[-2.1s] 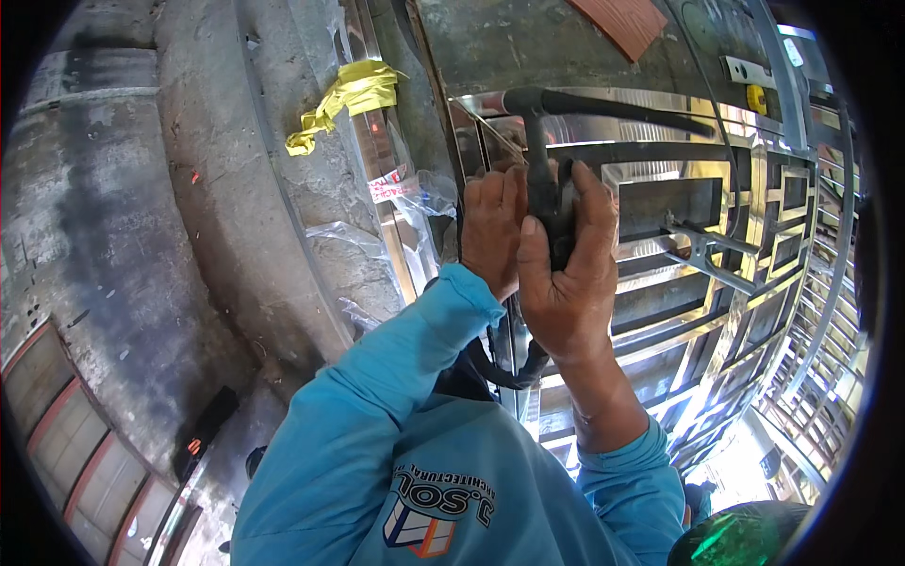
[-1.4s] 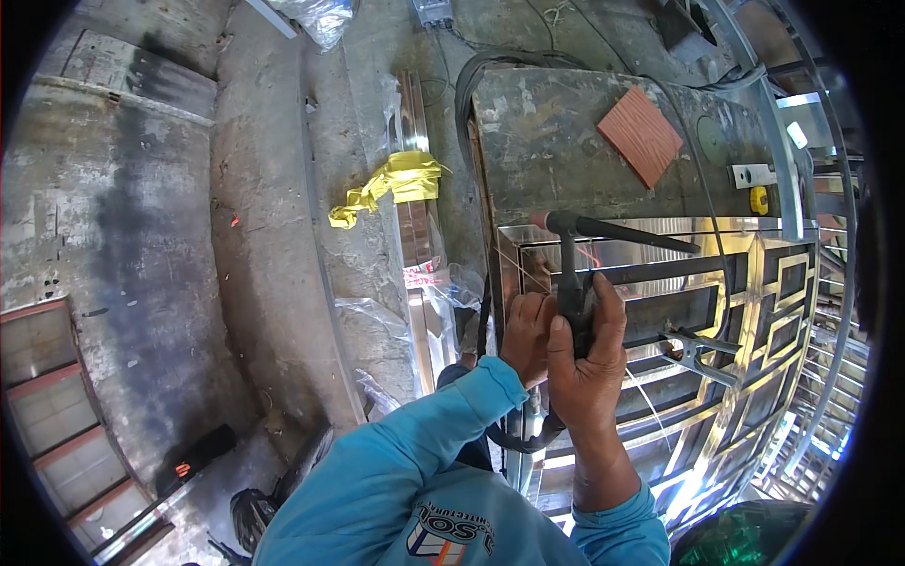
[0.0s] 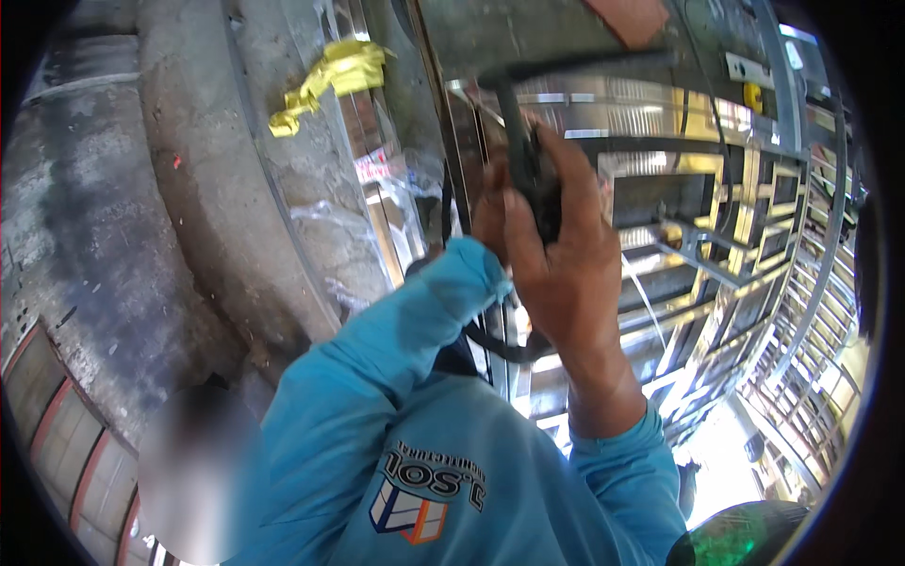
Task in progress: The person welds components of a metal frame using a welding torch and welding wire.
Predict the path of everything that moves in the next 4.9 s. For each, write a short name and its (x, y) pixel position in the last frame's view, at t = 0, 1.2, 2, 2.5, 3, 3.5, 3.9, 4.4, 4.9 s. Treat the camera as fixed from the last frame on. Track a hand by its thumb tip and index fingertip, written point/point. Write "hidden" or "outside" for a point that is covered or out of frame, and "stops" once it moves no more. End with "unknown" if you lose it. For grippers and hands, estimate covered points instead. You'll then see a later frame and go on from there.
black TIG welding torch: (522, 153) (583, 196) (630, 219) (622, 252) (626, 362) (561, 396) (492, 397) (428, 364) (501, 256)
thin welding wire: (632, 280) (635, 279) (672, 270) (656, 299) (661, 209) (658, 251) (637, 239) (642, 276) (627, 219)
left hand: (490, 164)/(543, 152) (573, 234)/(582, 208) (581, 208)/(586, 192) (576, 229)/(577, 216) (602, 146)/(598, 137) (574, 164)/(577, 151) (510, 125)/(510, 110) (588, 190)/(585, 179) (590, 197)/(584, 189)
right hand: (519, 200)/(549, 130) (562, 246)/(607, 193) (598, 267)/(664, 217) (588, 303)/(659, 262) (600, 397)/(649, 374) (525, 427)/(587, 405) (463, 414)/(520, 409) (397, 384)/(458, 379) (460, 291)/(537, 272)

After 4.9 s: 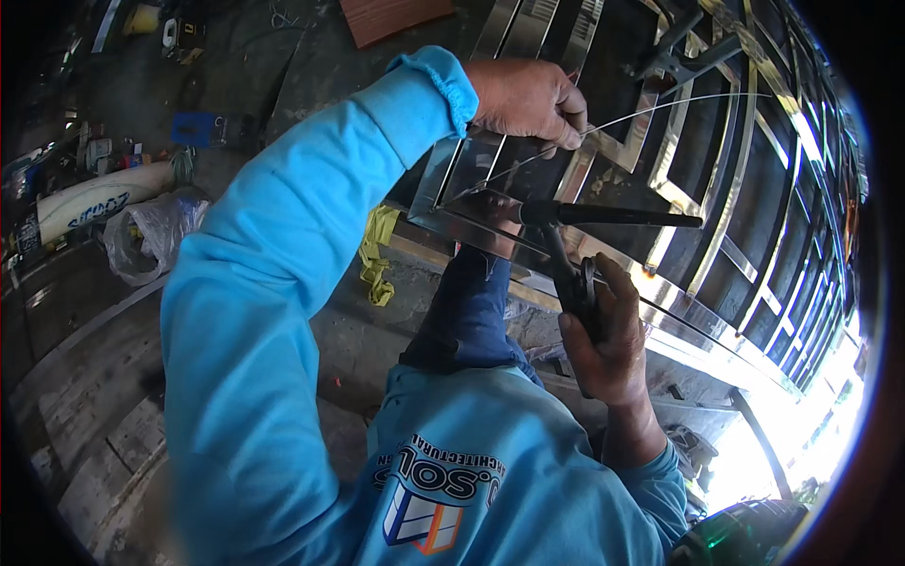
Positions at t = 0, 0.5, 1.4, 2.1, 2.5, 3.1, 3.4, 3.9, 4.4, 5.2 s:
black TIG welding torch: (566, 269) (546, 257) (535, 264) (520, 265) (509, 250) (499, 248) (496, 246) (500, 244) (533, 257) (556, 353)
thin welding wire: (615, 120) (532, 146) (597, 122) (599, 124) (577, 128) (584, 125) (582, 124) (583, 127) (584, 128) (359, 245)
left hand: (574, 146)/(567, 143) (580, 129)/(576, 125) (583, 139)/(575, 139) (581, 143)/(577, 140) (581, 132)/(573, 127) (580, 134)/(573, 129) (578, 133)/(571, 128) (579, 134)/(570, 132) (580, 139)/(572, 136) (346, 252)/(348, 236)
right hand: (565, 321)/(600, 251) (554, 307)/(587, 246) (538, 314)/(568, 260) (523, 303)/(545, 251) (513, 293)/(527, 247) (509, 291)/(515, 248) (506, 291)/(512, 247) (509, 291)/(519, 246) (537, 306)/(568, 255) (565, 382)/(580, 330)

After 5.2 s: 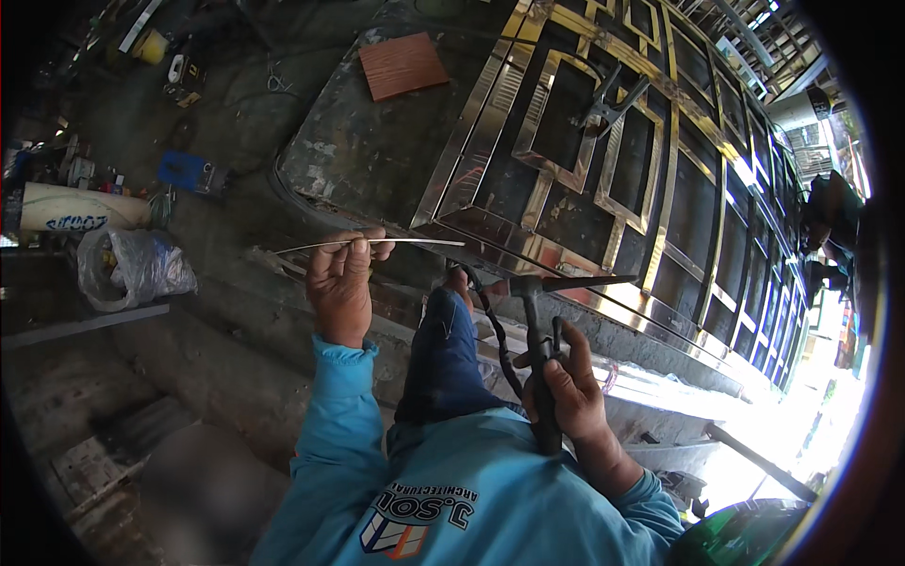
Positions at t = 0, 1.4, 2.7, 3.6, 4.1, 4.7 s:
black TIG welding torch: (539, 342) (512, 260) (503, 255) (507, 249) (507, 247) (523, 250)
thin welding wire: (371, 241) (380, 242) (362, 247) (361, 244) (348, 246) (376, 256)
left hand: (359, 244)/(361, 233) (354, 251)/(351, 247) (359, 251)/(355, 245) (355, 246)/(354, 241) (342, 250)/(339, 245) (362, 267)/(361, 263)
right hand: (553, 364)/(557, 322) (512, 293)/(531, 245) (504, 289)/(518, 239) (510, 281)/(520, 233) (511, 277)/(521, 231) (532, 278)/(543, 228)

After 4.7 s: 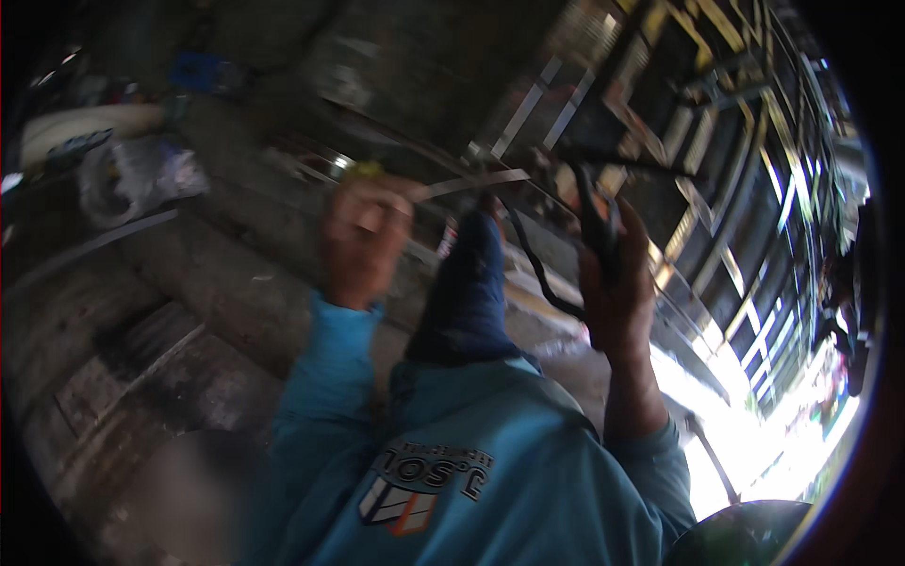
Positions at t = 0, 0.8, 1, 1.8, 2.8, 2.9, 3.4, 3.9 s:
black TIG welding torch: (594, 219) (671, 466) (664, 495) (638, 494) (629, 459) (629, 462) (612, 472) (618, 424)
thin welding wire: (417, 194) outside outside hidden (520, 493) (513, 476) (688, 360) (507, 229)
left hand: (398, 205)/(397, 201) outside outside outside (565, 485)/(579, 479) (581, 464)/(586, 450) (652, 348)/(670, 350) (447, 246)/(487, 216)
right hand: (595, 254)/(623, 203) (643, 486)/(689, 451) (638, 504)/(680, 486) (617, 500)/(646, 489) (605, 472)/(641, 451) (604, 474)/(647, 456) (583, 480)/(637, 467) (604, 445)/(641, 418)

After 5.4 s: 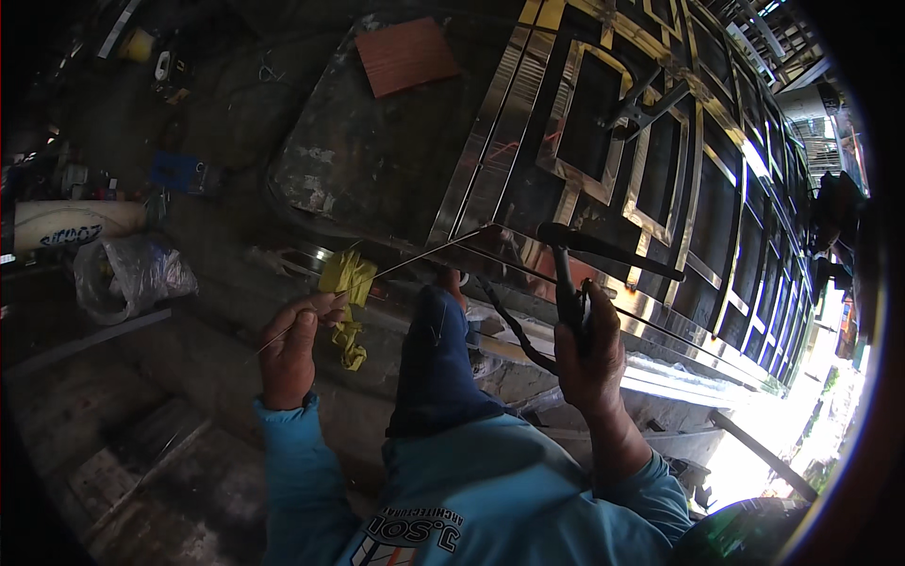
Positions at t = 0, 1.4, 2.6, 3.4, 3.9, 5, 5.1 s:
black TIG welding torch: (568, 290) (528, 274) (530, 273) (526, 274) (525, 270) (685, 445) (683, 439)
thin welding wire: (344, 293) (348, 288) hidden hidden (351, 284) (499, 413) (495, 406)
right hand: (560, 326)/(595, 278) (529, 311)/(544, 260) (530, 311)/(546, 262) (530, 310)/(542, 261) (524, 310)/(549, 257) (676, 451)/(695, 443) (673, 447)/(692, 438)

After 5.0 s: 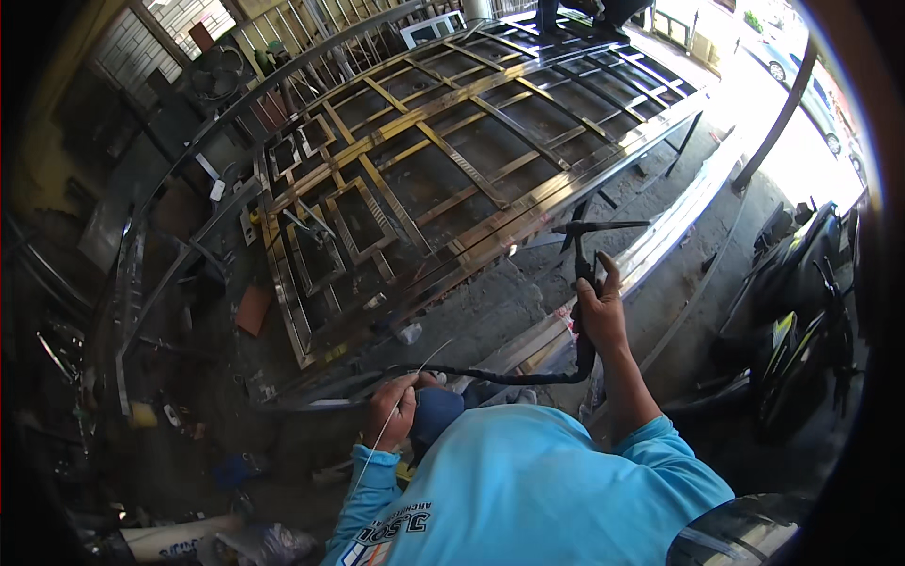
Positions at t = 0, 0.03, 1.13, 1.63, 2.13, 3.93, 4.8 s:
black TIG welding torch: (584, 266) (579, 266) (432, 225) (431, 226) (433, 229) (446, 230) (454, 227)
left hand: (406, 390)/(410, 377) (405, 393)/(409, 381) (345, 504)/(347, 499) stops
right hand: (578, 279)/(597, 251) (574, 281)/(592, 253) (430, 235)/(439, 219) (427, 236)/(438, 217) (428, 237)/(439, 218) (437, 233)/(450, 216) (448, 229)/(459, 211)

